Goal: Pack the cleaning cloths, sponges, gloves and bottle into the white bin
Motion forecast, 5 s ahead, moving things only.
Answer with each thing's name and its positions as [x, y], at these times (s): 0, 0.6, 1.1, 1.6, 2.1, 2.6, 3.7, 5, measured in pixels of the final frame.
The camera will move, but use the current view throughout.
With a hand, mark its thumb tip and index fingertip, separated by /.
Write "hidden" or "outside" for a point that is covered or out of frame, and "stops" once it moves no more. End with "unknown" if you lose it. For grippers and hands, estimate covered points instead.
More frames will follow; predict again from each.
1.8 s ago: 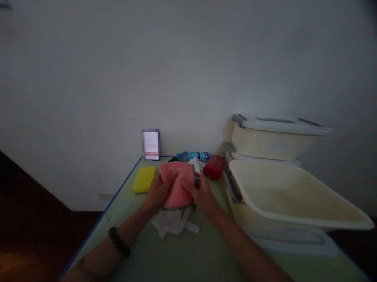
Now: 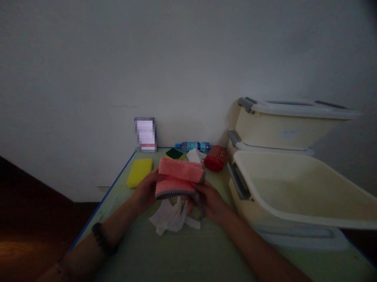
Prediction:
pink cleaning cloth: [180, 179] [178, 175] [177, 183] [179, 181] [181, 178] [180, 180] [185, 181] [191, 175]
left hand: [166, 177]/[170, 172] [165, 174]/[167, 167] [157, 172]/[162, 170] [168, 169]/[164, 164] [170, 169]/[166, 170] [167, 168]/[163, 169] [182, 191]/[177, 174] [175, 180]/[176, 177]
right hand: [193, 183]/[188, 184] [192, 182]/[187, 177] [203, 175]/[191, 184] [187, 187]/[187, 174] [189, 184]/[188, 177] [187, 187]/[185, 177] [198, 173]/[192, 173] [196, 175]/[195, 171]

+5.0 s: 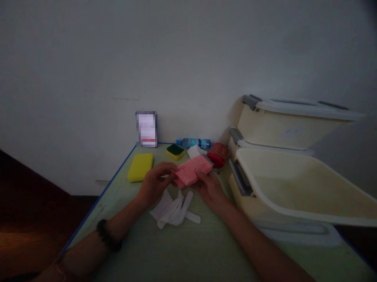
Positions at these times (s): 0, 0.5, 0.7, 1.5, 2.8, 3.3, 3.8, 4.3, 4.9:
pink cleaning cloth: [193, 171] [191, 170] [190, 171] [202, 151] [265, 189] [258, 194] [247, 157] [198, 156] [187, 158]
open white bin: [299, 191] [299, 191] [299, 191] [299, 191] [293, 194] [287, 195] [226, 171] [214, 163] [217, 165]
left hand: [177, 175]/[178, 172] [175, 170]/[172, 167] [182, 183]/[177, 167] [190, 179]/[185, 182] [255, 157]/[256, 147] [250, 159]/[247, 155] [191, 131]/[184, 131] [172, 133]/[176, 135] [177, 131]/[179, 130]
right hand: [197, 171]/[197, 167] [196, 174]/[196, 170] [202, 168]/[196, 166] [222, 137]/[214, 133] [254, 170]/[250, 174] [259, 189]/[252, 188] [252, 154]/[240, 150] [198, 148]/[196, 146] [192, 149]/[196, 139]

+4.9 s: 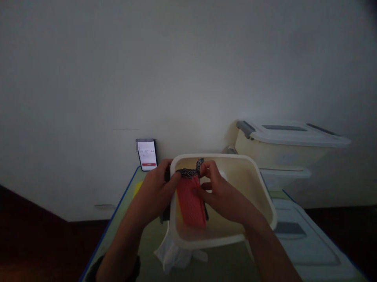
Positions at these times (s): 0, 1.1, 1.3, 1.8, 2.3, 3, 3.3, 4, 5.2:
pink cleaning cloth: [191, 199] [188, 192] [191, 195] [189, 193] [191, 190] [193, 191] [194, 190] [193, 191] [278, 227]
open white bin: [221, 201] [224, 198] [227, 201] [223, 199] [224, 202] [225, 202] [224, 202] [224, 201] [310, 226]
left hand: [180, 171]/[181, 166] [182, 171]/[183, 165] [184, 171]/[186, 165] [185, 171]/[187, 163] [188, 176]/[190, 163] [189, 176]/[192, 165] [189, 176]/[195, 166] [188, 175]/[194, 165] [257, 191]/[250, 183]
right hand: [195, 188]/[198, 176] [203, 204]/[194, 202] [203, 202]/[190, 193] [200, 199]/[185, 186] [203, 195]/[190, 172] [204, 197]/[192, 173] [203, 196]/[193, 173] [207, 194]/[196, 174] [284, 226]/[270, 206]

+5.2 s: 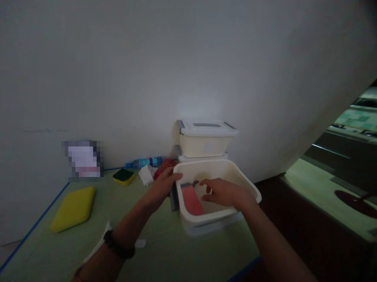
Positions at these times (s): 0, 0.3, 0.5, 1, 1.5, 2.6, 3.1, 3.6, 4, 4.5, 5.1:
large yellow and green sponge: [74, 208] [74, 208] [74, 208] [74, 208] [81, 210] [106, 197] stops
white glove: [106, 239] [106, 239] [106, 239] [106, 239] [106, 239] [132, 203] [116, 217] [127, 202] [125, 204] [126, 214] [116, 217]
left hand: [183, 175]/[183, 171] [184, 172]/[183, 172] [168, 180]/[167, 185] [100, 193]/[101, 189] [93, 212]/[93, 189] [125, 212]/[126, 201] [108, 197]/[107, 196] [124, 207]/[120, 191] [109, 206]/[110, 198] [117, 213]/[120, 210] [113, 205]/[112, 214]
right hand: [203, 198]/[199, 187] [208, 187]/[204, 181] [194, 184]/[192, 184] [137, 202]/[133, 200] [136, 209]/[134, 198] [146, 191]/[144, 200] [133, 204]/[136, 196] [144, 195]/[140, 201] [144, 193]/[141, 200] [140, 196]/[138, 198] [132, 210]/[127, 202]

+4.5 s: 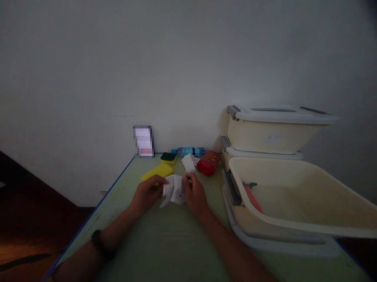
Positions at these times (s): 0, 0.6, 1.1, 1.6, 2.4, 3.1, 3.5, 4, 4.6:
large yellow and green sponge: [157, 172] [157, 172] [157, 172] [160, 173] [172, 174] [172, 177] [172, 186] [170, 197] [175, 185]
white glove: [173, 190] [166, 189] [163, 190] [172, 186] [201, 183] stops
left hand: [164, 187]/[167, 186] [163, 179]/[161, 187] [162, 177]/[159, 181] [162, 182]/[157, 169] [172, 186]/[167, 168] [169, 177]/[163, 162] [171, 180]/[166, 166] [167, 182]/[169, 175] [166, 183]/[167, 173]
right hand: [184, 178]/[182, 180] [178, 188]/[173, 180] [171, 195]/[172, 191] [183, 190]/[175, 178] [184, 180]/[188, 164] [177, 195]/[177, 178] [175, 187]/[183, 168] [173, 195]/[176, 185] [174, 190]/[181, 176]

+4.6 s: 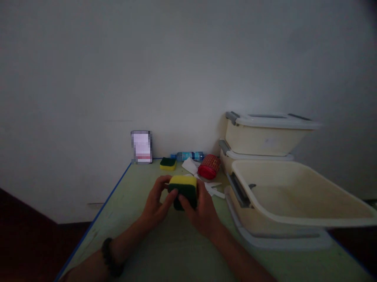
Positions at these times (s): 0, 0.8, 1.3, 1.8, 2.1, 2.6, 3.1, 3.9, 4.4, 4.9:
open white bin: [292, 198] [278, 203] [210, 197] [197, 189] [196, 183] [198, 188] [201, 206] [202, 200] stops
large yellow and green sponge: [183, 192] [314, 165] [236, 172] [205, 168] [210, 187] [211, 189] [203, 190] [199, 189] [207, 190] [204, 190]
left hand: [174, 190]/[173, 180] [243, 175]/[242, 169] [169, 177]/[171, 162] [156, 171]/[156, 161] [161, 165]/[165, 159] [176, 161]/[173, 159] [185, 163]/[175, 162] [185, 163]/[176, 162] [184, 163]/[174, 162] [184, 162]/[177, 159]
right hand: [182, 197]/[187, 182] [308, 155]/[314, 129] [234, 161]/[239, 137] [203, 159]/[208, 148] [207, 181]/[208, 169] [208, 180]/[211, 175] [205, 179]/[206, 176] [200, 172]/[199, 171] [204, 185]/[209, 176] unknown

